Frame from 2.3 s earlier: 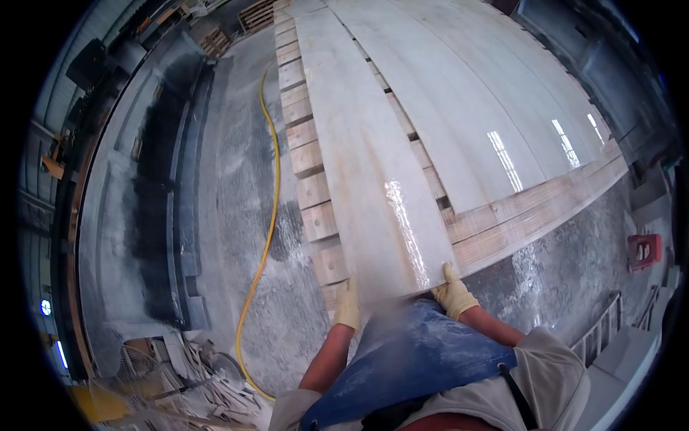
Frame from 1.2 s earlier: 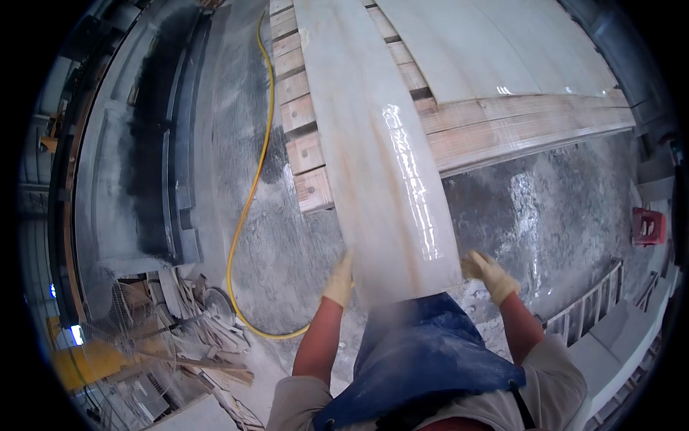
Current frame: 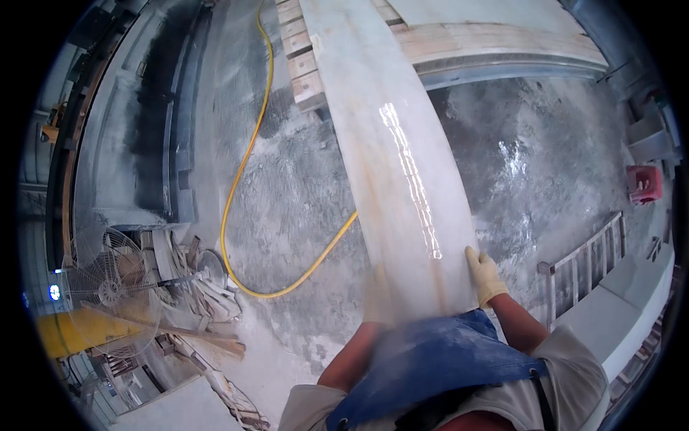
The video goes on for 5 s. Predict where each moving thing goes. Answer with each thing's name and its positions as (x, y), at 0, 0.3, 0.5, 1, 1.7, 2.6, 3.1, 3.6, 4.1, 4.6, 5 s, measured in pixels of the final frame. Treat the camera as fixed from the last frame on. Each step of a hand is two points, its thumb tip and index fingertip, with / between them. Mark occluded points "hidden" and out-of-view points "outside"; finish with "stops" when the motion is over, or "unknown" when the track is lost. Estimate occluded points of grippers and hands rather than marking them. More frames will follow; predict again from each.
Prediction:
long white marble slab with orange veins: (407, 199) (406, 205) (407, 208) (409, 217) (420, 222) (407, 292) (291, 340) (282, 416) (340, 429) outside outside
white marble strip: (339, 11) (347, 23) (349, 24) (351, 35) (352, 29) hidden hidden hidden hidden hidden hidden
squarish chipped marble piece: (358, 52) (362, 58) (363, 59) (365, 68) (370, 68) hidden hidden hidden hidden hidden hidden
left hand: (384, 276)/(387, 274) (389, 289)/(389, 290) (396, 296)/(391, 283) (379, 241)/(385, 246) (388, 265)/(395, 270) (375, 310)/(381, 319) (283, 381)/(291, 383) outside outside outside outside
right hand: (468, 250)/(473, 258) (471, 272)/(475, 279) (472, 268)/(476, 274) (468, 227)/(475, 228) (473, 245)/(479, 248) (438, 282)/(448, 285) (340, 330)/(348, 331) (270, 379)/(273, 379) (320, 401)/(335, 401) (352, 430)/(368, 426) outside

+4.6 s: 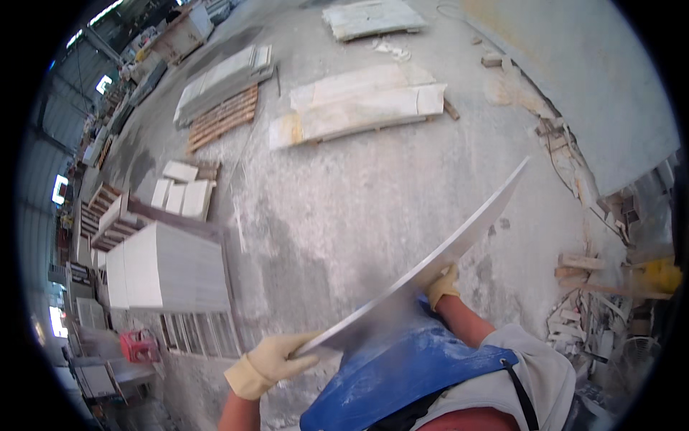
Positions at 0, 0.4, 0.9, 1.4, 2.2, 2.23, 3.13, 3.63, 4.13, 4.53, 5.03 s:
long white marble slab with orange veins: (425, 275) (388, 176) (339, 115) (326, 96) (332, 96) (332, 96) (342, 94) (350, 90) (349, 96) (350, 95) (360, 90)
left hand: (317, 359)/(322, 332) (293, 209)/(293, 210) (261, 111)/(267, 117) (265, 81)/(270, 88) (266, 112)/(267, 119) (266, 113)/(266, 121) (284, 107)/(283, 118) (297, 99)/(296, 107) (299, 103)/(299, 111) (299, 103)/(298, 111) (285, 109)/(280, 114)
right hand: (452, 264)/(428, 260) (427, 183)/(405, 187) (392, 125)/(379, 139) (369, 113)/(357, 118) (355, 94)/(353, 104) (354, 93)/(353, 103) (378, 82)/(381, 84) (384, 79)/(384, 81) (384, 85)/(383, 88) (383, 86)/(383, 89) (389, 90)/(388, 98)

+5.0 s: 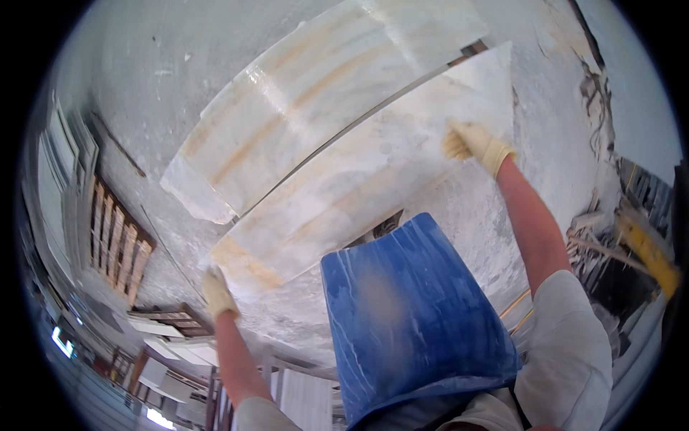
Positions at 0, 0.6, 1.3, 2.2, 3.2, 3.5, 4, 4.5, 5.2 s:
left hand: (218, 266)/(213, 266) (307, 282)/(299, 265) (498, 346)/(491, 329) (540, 325)/(536, 316) (522, 350)/(521, 344) (511, 360)/(509, 354) (495, 390)/(494, 385) (492, 398)/(489, 393) (485, 396)/(481, 392)
right hand: (448, 121)/(447, 141) (477, 335)/(463, 329) (485, 388)/(480, 374) (491, 372)/(482, 365) (471, 396)/(470, 390) (466, 398)/(466, 392) (453, 402)/(455, 395) (456, 408)/(457, 402) (458, 404)/(460, 399)

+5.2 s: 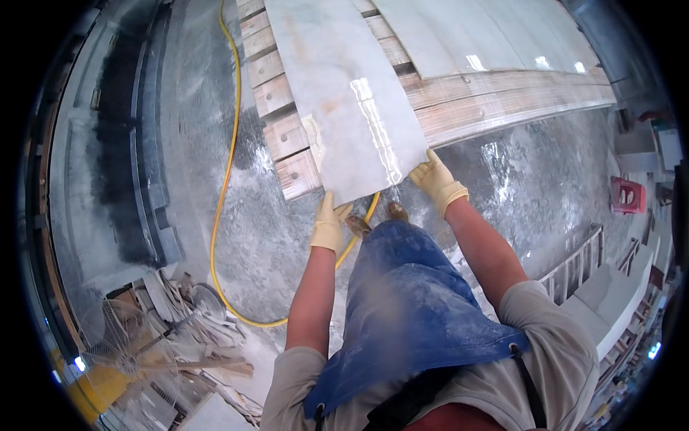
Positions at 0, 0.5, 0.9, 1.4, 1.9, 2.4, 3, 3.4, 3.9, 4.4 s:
white marble strip: (323, 54) (338, 58) (361, 123) (366, 136) (363, 132) (350, 99) (362, 135) stops
squarish chipped marble piece: (366, 153) (377, 162) (398, 242) (403, 258) (400, 253) (400, 251) (403, 255) (400, 258) (400, 248) (394, 257)
left hand: (328, 192)/(337, 191) (341, 207)/(347, 207) (366, 280)/(370, 275) (361, 272)/(363, 265) (362, 255)/(361, 261) (364, 254)/(362, 260) (363, 259)/(364, 261) (359, 259)/(362, 262) (364, 268)/(367, 274) (355, 272)/(354, 275)
right hand: (430, 149)/(413, 153) (435, 165)/(422, 167) (456, 240)/(445, 239) (449, 226)/(451, 225) (438, 222)/(443, 232) (439, 220)/(445, 226) (440, 226)/(444, 230) (441, 223)/(444, 230) (439, 235)/(443, 239) (435, 236)/(437, 237)

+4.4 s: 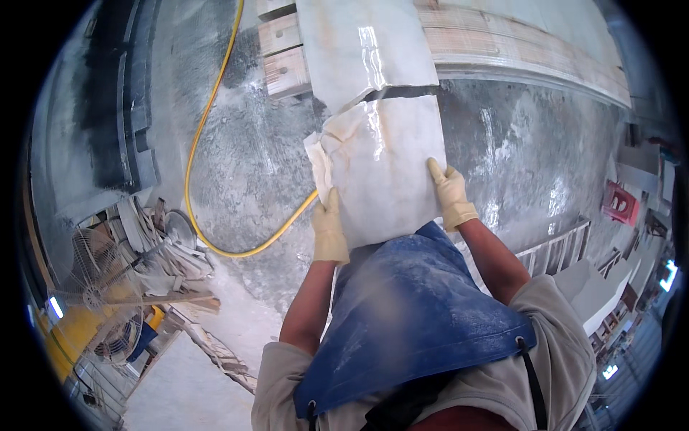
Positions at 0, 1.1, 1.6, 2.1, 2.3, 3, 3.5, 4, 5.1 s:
squarish chipped marble piece: (382, 170) (493, 143) (546, 165) (582, 184) (585, 189) (610, 192) (617, 221) (622, 241) (627, 276)
left hand: (334, 189)/(333, 196) (517, 123)/(492, 122) (590, 148)/(573, 144) (625, 174)/(613, 166) (624, 176)/(614, 168) (640, 190)/(634, 185) (644, 225)/(640, 221) (646, 242)/(642, 239) (640, 272)/(637, 268)
right hand: (431, 161)/(431, 166) (557, 203)/(549, 190) (590, 220)/(585, 208) (609, 224)/(605, 217) (610, 221)/(607, 216) (628, 223)/(626, 219) (628, 246)/(626, 242) (632, 261)/(629, 259) (629, 289)/(627, 284)

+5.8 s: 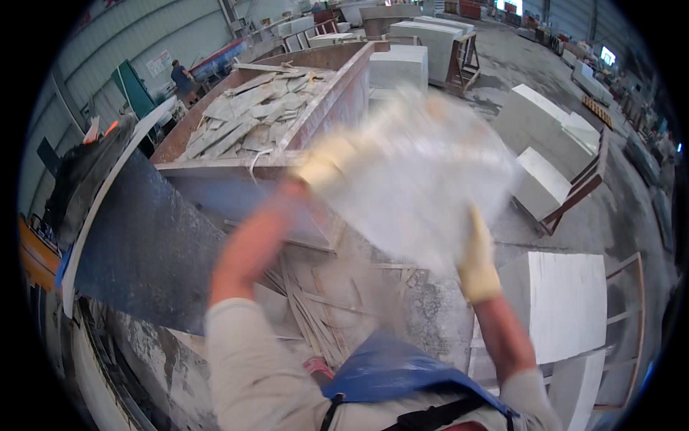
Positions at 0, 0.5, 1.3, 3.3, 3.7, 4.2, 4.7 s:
squarish chipped marble piece: (420, 178) (258, 93) hidden hidden hidden hidden hidden
left hand: (369, 151)/(359, 148) (367, 316)/(362, 315) (425, 399)/(429, 398) outside outside outside unknown
right hand: (471, 211)/(452, 205) (389, 260)/(392, 265) (359, 318)/(363, 312) outside outside outside unknown

